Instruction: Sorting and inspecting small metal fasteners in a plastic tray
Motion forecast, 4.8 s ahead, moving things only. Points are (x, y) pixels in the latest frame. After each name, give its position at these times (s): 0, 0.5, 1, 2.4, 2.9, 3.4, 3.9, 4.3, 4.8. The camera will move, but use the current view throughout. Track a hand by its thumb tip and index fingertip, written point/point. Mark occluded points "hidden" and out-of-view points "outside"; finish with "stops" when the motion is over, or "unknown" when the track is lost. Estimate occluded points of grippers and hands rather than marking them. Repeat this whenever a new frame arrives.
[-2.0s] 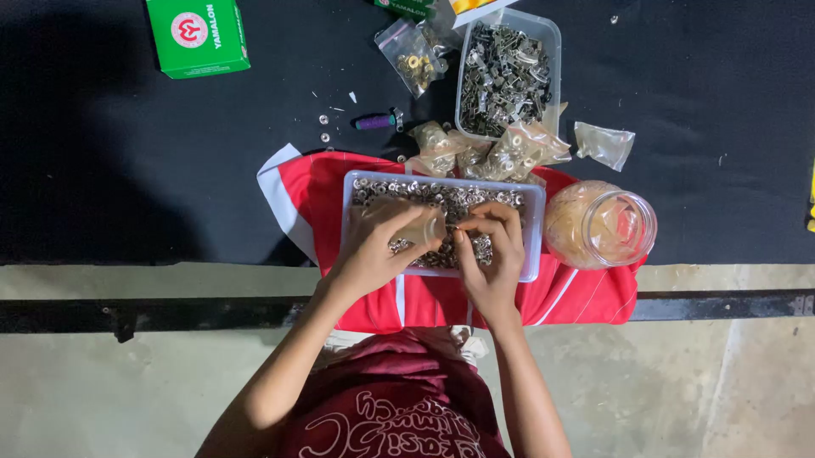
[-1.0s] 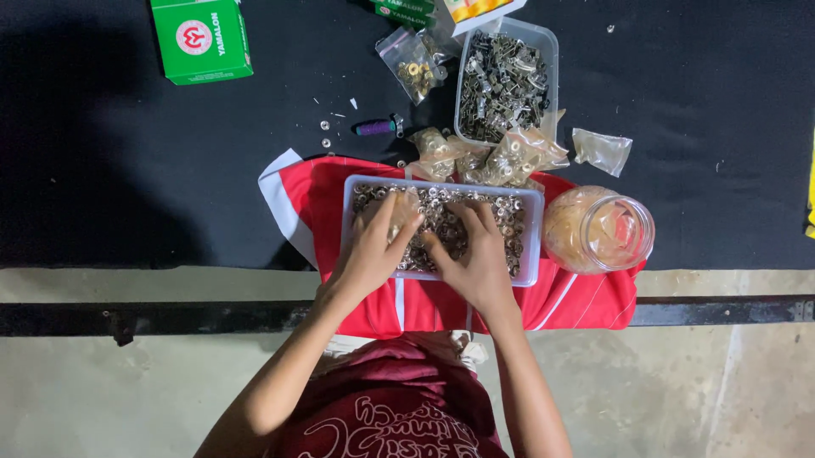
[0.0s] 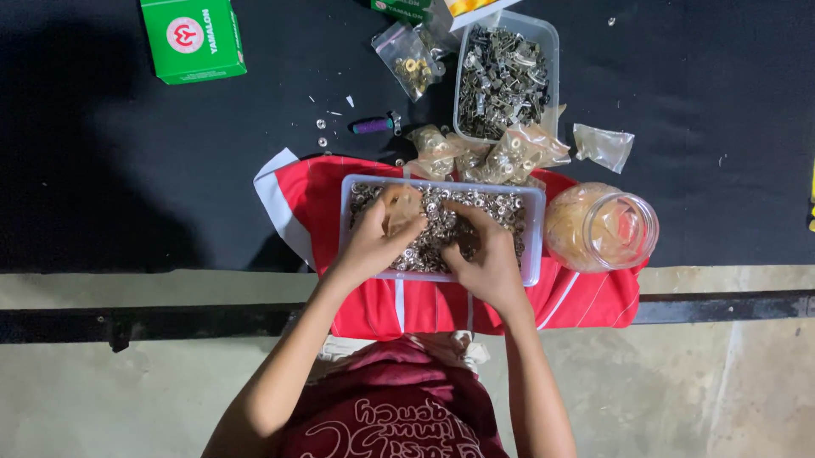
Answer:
small clear plastic bag: (402, 211) (404, 214) (404, 221) (405, 219) (402, 218) (399, 219) (398, 219) (401, 221) (404, 243)
small silver snap fastener: hidden (442, 223) (437, 223) (441, 221) (442, 223) (433, 229) (429, 236) hidden hidden
left hand: (424, 221)/(420, 198) (433, 229)/(426, 193) (430, 223)/(435, 209) (433, 232)/(436, 216) (428, 227)/(434, 212) (426, 230)/(429, 219) (428, 224)/(427, 212) (428, 223)/(431, 211) (435, 244)/(437, 231)
right hand: (450, 250)/(445, 209) (450, 231)/(445, 215) (446, 229)/(444, 218) (452, 227)/(447, 212) (448, 232)/(443, 213) (438, 240)/(439, 226) (430, 250)/(434, 231) (447, 231)/(443, 230) (459, 233)/(458, 229)

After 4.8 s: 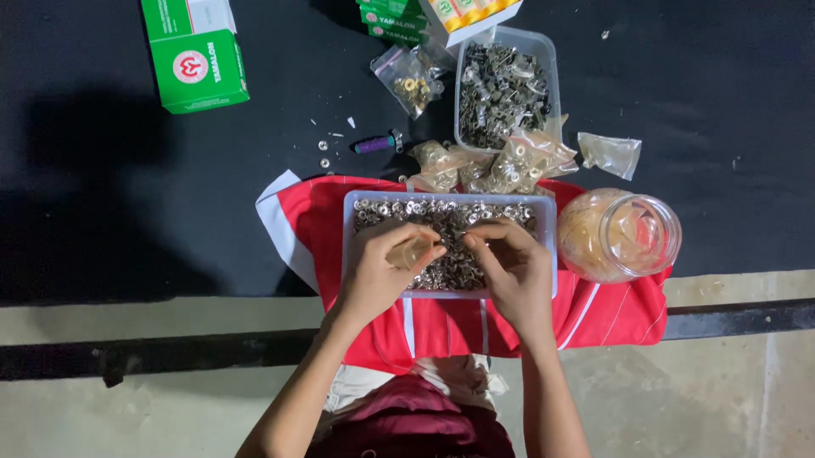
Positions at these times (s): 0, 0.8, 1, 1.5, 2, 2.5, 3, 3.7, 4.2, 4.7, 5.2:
small clear plastic bag: (407, 252) (393, 235) (397, 240) (400, 234) (402, 241) (404, 244) (397, 243) (393, 243) stops
left hand: (441, 252)/(442, 238) (407, 220)/(414, 225) (396, 216)/(395, 220) (418, 233)/(407, 217) (421, 235)/(424, 225) (430, 240)/(432, 228) (427, 238)/(435, 232) (427, 238)/(434, 228) (430, 242)/(433, 233) (432, 243)/(434, 233) (430, 235)/(432, 229)
right hand: (465, 238)/(464, 234) (500, 240)/(477, 217) (469, 237)/(459, 221) (439, 232)/(442, 225) (431, 236)/(436, 223) (440, 236)/(435, 229) (436, 242)/(438, 229) (437, 243)/(438, 231) (433, 246)/(438, 234) (433, 248)/(438, 238) (437, 242)/(441, 240)

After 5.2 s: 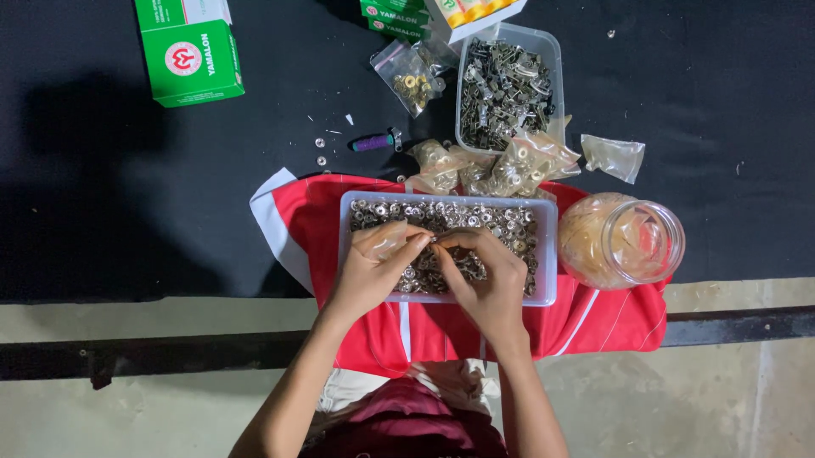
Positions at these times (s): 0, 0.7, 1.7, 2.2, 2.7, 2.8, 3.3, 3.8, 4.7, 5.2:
small clear plastic bag: (387, 243) (386, 242) (392, 249) (389, 245) (398, 256) (400, 257) (388, 244) stops
left hand: (429, 241)/(431, 234) (434, 243)/(432, 236) (426, 251)/(434, 242) (424, 248)/(434, 238) (437, 256)/(440, 243) (438, 261)/(433, 253) (430, 242)/(406, 238) (420, 230)/(411, 232) (427, 235)/(425, 227) (422, 235)/(425, 223)
right hand: (436, 248)/(440, 247) (434, 253)/(441, 243) (428, 258)/(435, 249) (447, 241)/(446, 232) (462, 238)/(462, 235) (470, 242)/(471, 238) (475, 249)/(469, 243) (433, 265)/(446, 241) (436, 251)/(438, 237) (440, 246)/(439, 228)

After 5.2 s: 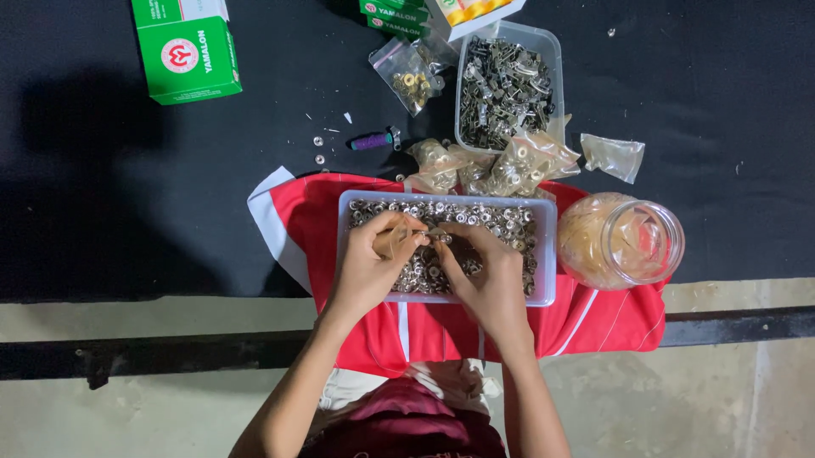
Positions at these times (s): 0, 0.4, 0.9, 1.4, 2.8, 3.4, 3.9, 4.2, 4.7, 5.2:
small clear plastic bag: (392, 242) (391, 242) (392, 240) (389, 234) (400, 246) (400, 259) (400, 257) (397, 257) (401, 258) (393, 244)
left hand: (420, 235)/(423, 223) (424, 235)/(421, 225) (416, 233)/(420, 222) (420, 230)/(412, 218) (418, 232)/(420, 236) (433, 257)/(441, 251) (439, 257)/(438, 242) (438, 260)/(435, 240) (433, 259)/(430, 245) (420, 230)/(406, 239)
right hand: (438, 246)/(437, 229) (442, 242)/(438, 225) (446, 244)/(442, 222) (464, 249)/(458, 229) (437, 270)/(436, 253) (436, 259)/(446, 254) (440, 261)/(443, 249) (441, 261)/(441, 247) (450, 263)/(454, 256) (475, 245)/(476, 234)

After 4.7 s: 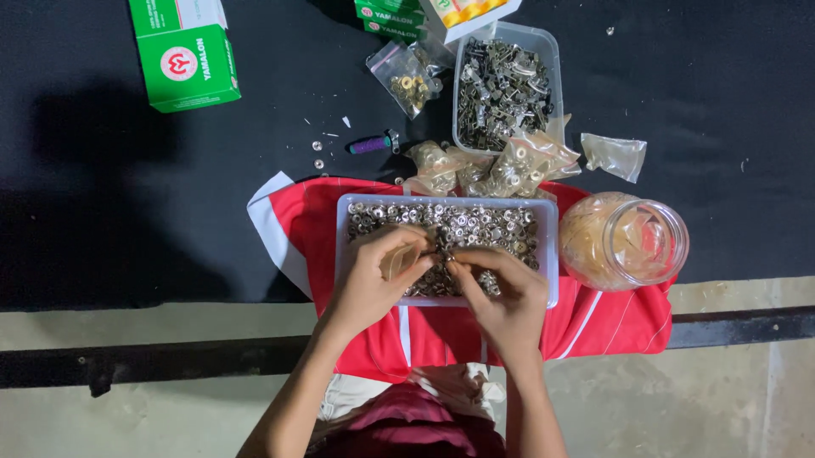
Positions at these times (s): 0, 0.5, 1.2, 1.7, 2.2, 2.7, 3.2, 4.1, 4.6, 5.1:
small clear plastic bag: (400, 261) (391, 247) (393, 248) (392, 246) (392, 249) (396, 247) (391, 246) (401, 258) stops
left hand: (432, 262)/(429, 248) (418, 232)/(405, 242) (419, 249)/(415, 234) (397, 235)/(404, 225) (409, 237)/(418, 232) (426, 242)/(422, 224) (416, 239)/(420, 227) (430, 249)/(437, 230) (430, 250)/(436, 232) (431, 252)/(438, 238)
right hand: (449, 266)/(453, 259) (474, 247)/(475, 236) (438, 262)/(434, 237) (478, 242)/(478, 217) (419, 288)/(450, 229) (436, 254)/(449, 230) (457, 268)/(446, 222) (443, 250)/(433, 232) (439, 253)/(431, 237) (439, 252)/(428, 246)

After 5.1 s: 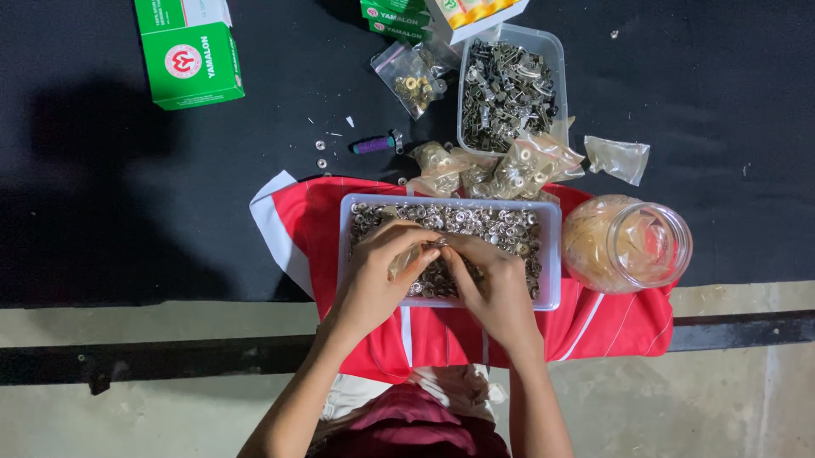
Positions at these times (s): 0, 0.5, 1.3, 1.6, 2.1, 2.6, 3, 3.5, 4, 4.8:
small clear plastic bag: (405, 260) (410, 265) (432, 242) (429, 244) (421, 226) (429, 187) (403, 221) (360, 212) (363, 216) (368, 216)
small silver snap fastener: (439, 243) (424, 264) hidden hidden hidden hidden hidden hidden hidden hidden
left hand: (435, 251)/(442, 238) (421, 266)/(430, 245) (437, 264)/(427, 220) (427, 260)/(427, 230) (420, 247)/(409, 225) (430, 218)/(422, 171) (411, 246)/(408, 205) (381, 223)/(394, 187) (392, 249)/(405, 172) (383, 231)/(405, 176)
right hand: (443, 251)/(432, 246) (433, 273)/(434, 270) (481, 239)/(474, 239) (448, 250)/(448, 250) (483, 264)/(488, 227) (439, 276)/(434, 224) (451, 256)/(448, 249) (353, 296)/(349, 277) (440, 276)/(442, 266) (374, 303)/(378, 241)

